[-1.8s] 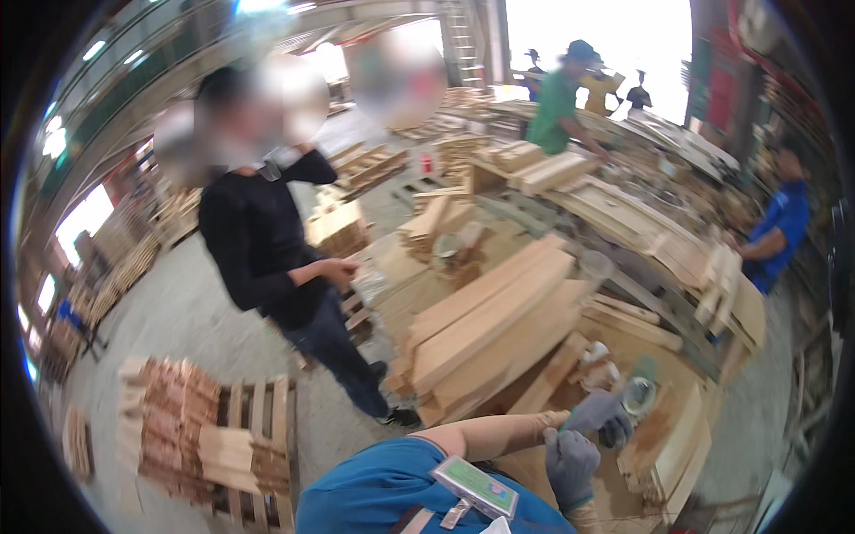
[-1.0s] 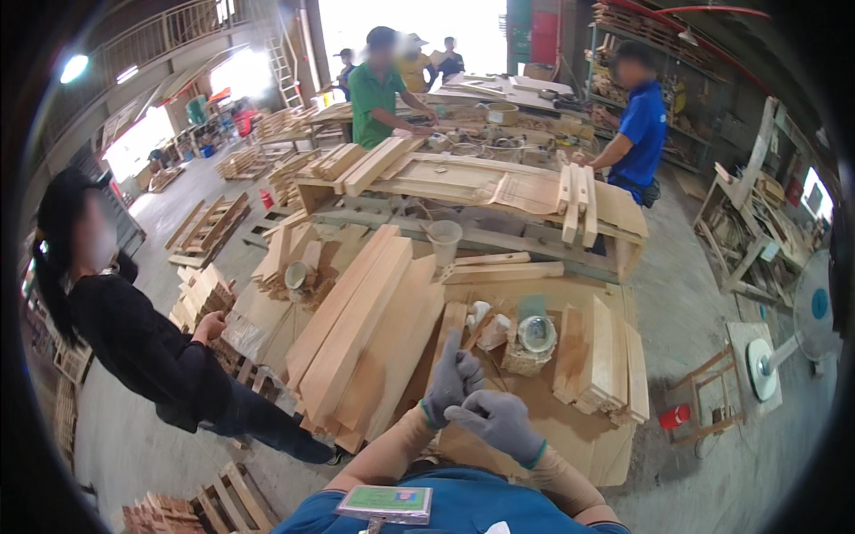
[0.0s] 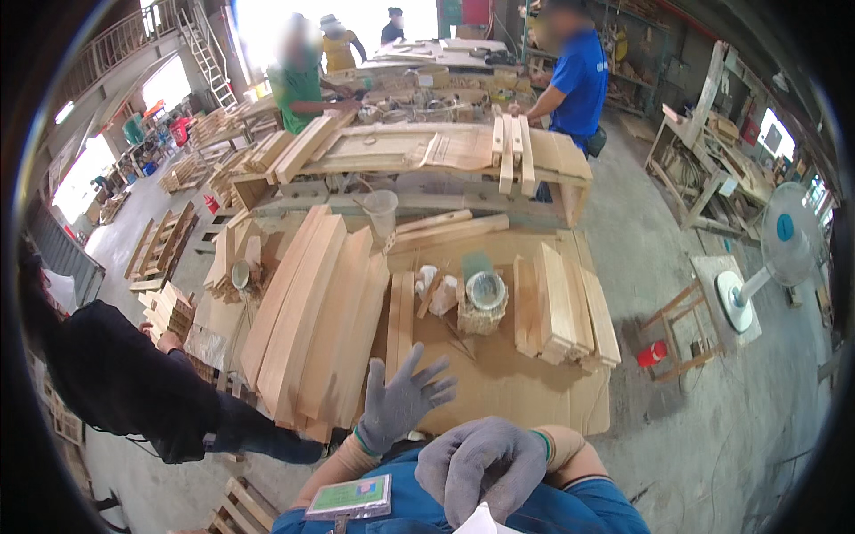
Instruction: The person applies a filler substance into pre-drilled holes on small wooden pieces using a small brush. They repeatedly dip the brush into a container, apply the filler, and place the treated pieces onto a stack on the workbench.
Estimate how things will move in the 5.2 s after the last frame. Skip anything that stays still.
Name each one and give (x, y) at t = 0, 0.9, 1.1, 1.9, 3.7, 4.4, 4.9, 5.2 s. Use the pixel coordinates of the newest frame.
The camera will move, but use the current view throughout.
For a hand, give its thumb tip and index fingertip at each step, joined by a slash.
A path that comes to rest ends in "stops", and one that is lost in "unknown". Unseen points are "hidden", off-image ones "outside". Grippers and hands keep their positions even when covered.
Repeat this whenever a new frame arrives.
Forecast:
pair of long wooden pieces with drilled holes: (401, 323) (401, 323) (401, 323) (401, 323) (428, 310) (419, 303) (381, 402) (379, 395)
left hand: (374, 359)/(424, 345) (360, 338)/(397, 309) (372, 332)/(415, 306) (456, 406)/(423, 380) (422, 318)/(426, 294) (426, 342)/(423, 312) (384, 453)/(382, 418) (379, 447)/(381, 418)
right hand: (484, 516)/(453, 520) (409, 398)/(396, 391) (412, 398)/(396, 390) (517, 399)/(514, 397) (439, 394)/(450, 348) (461, 393)/(457, 348) (463, 354)/(453, 346) (457, 345)/(447, 336)

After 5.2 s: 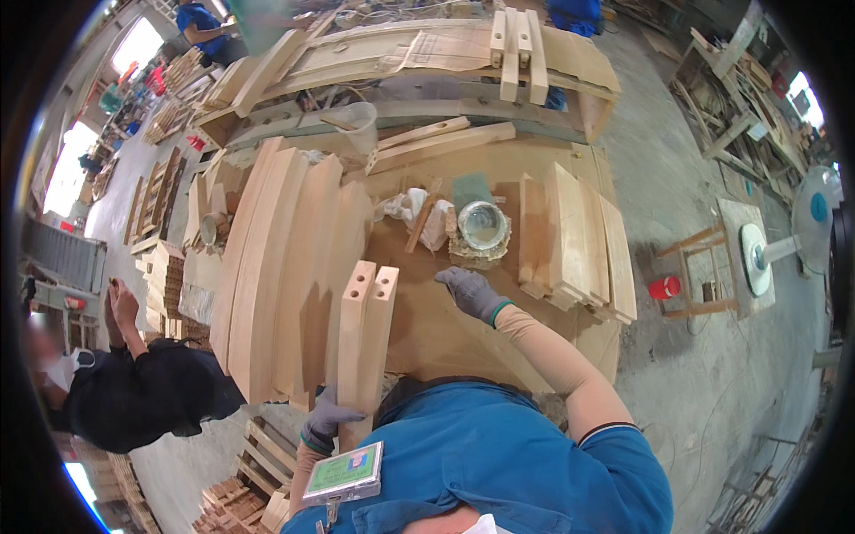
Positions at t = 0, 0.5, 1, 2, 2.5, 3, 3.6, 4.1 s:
pair of long wooden pieces with drilled holes: (362, 354) (363, 304) (434, 209) (460, 205) (465, 209) (468, 210) (467, 206) (447, 207)
small thin brush: (448, 276) (448, 250) (575, 249) (522, 276) (528, 264) (503, 291) (527, 260) (529, 250)
left hand: (362, 417)/(364, 380) (362, 367)/(370, 330) (427, 233)/(437, 201) (459, 230)/(453, 204) (468, 236)/(453, 205) (471, 237)/(456, 208) (468, 234)/(456, 207) (447, 233)/(440, 202)
right hand: (450, 288)/(438, 278) (452, 273)/(442, 261) (582, 244)/(580, 244) (528, 282)/(527, 280) (522, 262)/(526, 257) (501, 286)/(498, 279) (519, 266)/(522, 261) (533, 251)/(526, 250)

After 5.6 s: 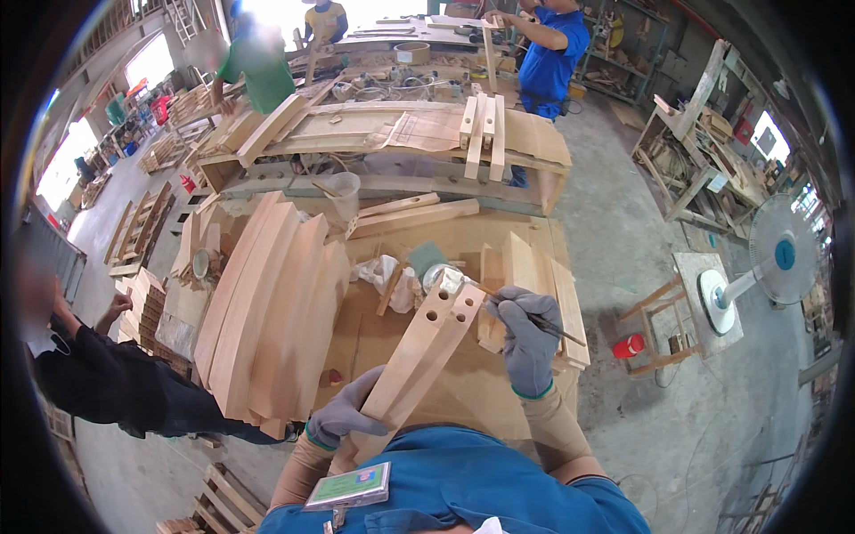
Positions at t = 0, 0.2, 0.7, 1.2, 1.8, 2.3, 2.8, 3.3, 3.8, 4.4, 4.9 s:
small thin brush: (518, 311) (519, 314) (516, 342) (504, 273) (503, 236) (495, 243) (532, 289) (530, 309) (507, 299) (480, 334) (504, 332)
right hand: (509, 309)/(518, 305) (506, 313)/(517, 311) (483, 339)/(503, 338) (494, 266)/(500, 272) (474, 250)/(492, 255) (467, 259)/(488, 263) (514, 290)/(530, 293) (496, 308)/(517, 310) (494, 307)/(514, 311) (474, 346)/(495, 351) (483, 313)/(493, 317)

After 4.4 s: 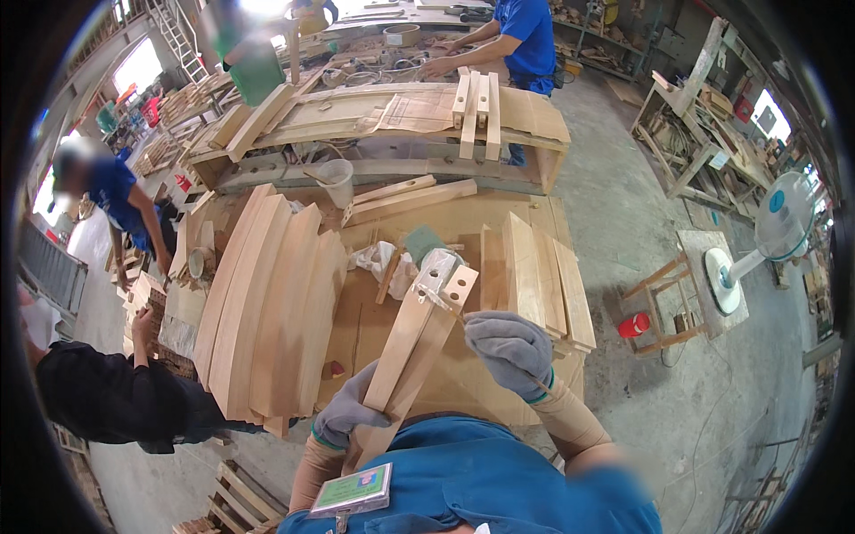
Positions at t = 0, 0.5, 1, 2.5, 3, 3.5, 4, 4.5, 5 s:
pair of long wooden pieces with drilled holes: (413, 354) (409, 351) (356, 309) (420, 250) (414, 251) (373, 302) (392, 338) (403, 342) (400, 336)
small thin brush: (478, 324) (505, 320) (516, 279) (493, 282) (487, 291) (508, 275) (515, 297) (519, 293) (518, 318)
left hand: (388, 427)/(399, 361) (390, 421)/(399, 360) (350, 361)/(367, 335) (425, 277)/(416, 255) (420, 273)/(411, 250) (368, 352)/(373, 314) (378, 408)/(386, 355) (383, 415)/(388, 365) (385, 408)/(389, 361)
right hand: (473, 337)/(495, 342) (481, 301)/(493, 306) (506, 273)/(506, 274) (476, 280)/(478, 280) (485, 283)/(486, 285) (504, 269)/(506, 273) (511, 286)/(513, 292) (506, 297)/(520, 293) (498, 318)/(512, 314)

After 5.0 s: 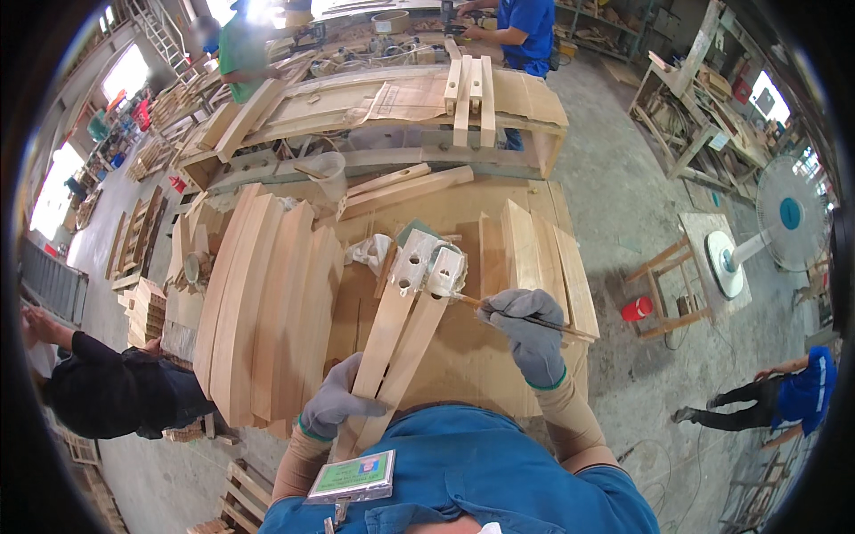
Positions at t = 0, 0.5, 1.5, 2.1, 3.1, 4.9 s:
pair of long wooden pieces with drilled holes: (398, 336) (402, 332) (402, 339) (388, 332) (370, 327) (523, 108)
small thin brush: (518, 316) (503, 226) (501, 216) (523, 284) (508, 299) hidden
left hand: (385, 411)/(387, 362) (387, 406)/(388, 357) (390, 413)/(390, 363) (375, 410)/(381, 359) (361, 402)/(367, 357) (442, 386)/(425, 376)
right hand: (497, 316)/(512, 313) (469, 248)/(484, 247) (469, 241)/(494, 241) (505, 286)/(525, 288) (491, 291)/(507, 294) (529, 129)/(524, 132)

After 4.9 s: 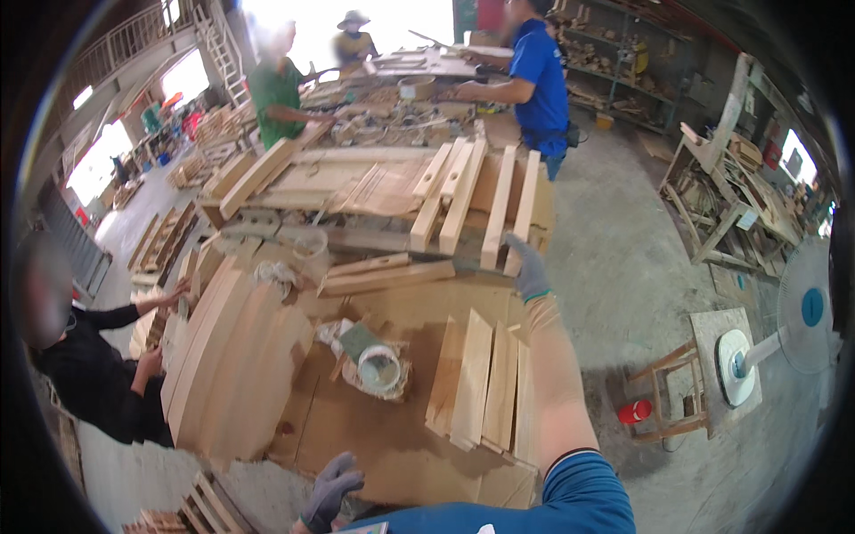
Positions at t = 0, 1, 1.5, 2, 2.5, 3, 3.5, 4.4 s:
pair of short wooden pieces with oval holes: (472, 376) (472, 376) (477, 376) (478, 379) (429, 487) (398, 497) (315, 503) (364, 486)
left hand: (355, 475)/(352, 459) (400, 496)/(405, 469) (492, 421)/(472, 368) (487, 424)/(468, 373) (418, 509)/(442, 464) (375, 504)/(389, 469) (326, 469)/(339, 465) (395, 516)/(398, 456)
right hand: (511, 233)/(507, 234) (500, 479)/(516, 464) (482, 493)/(498, 482) (503, 486)/(515, 475) (459, 462)/(469, 445) (424, 476)/(424, 452) (330, 488)/(336, 463) (392, 481)/(417, 457)

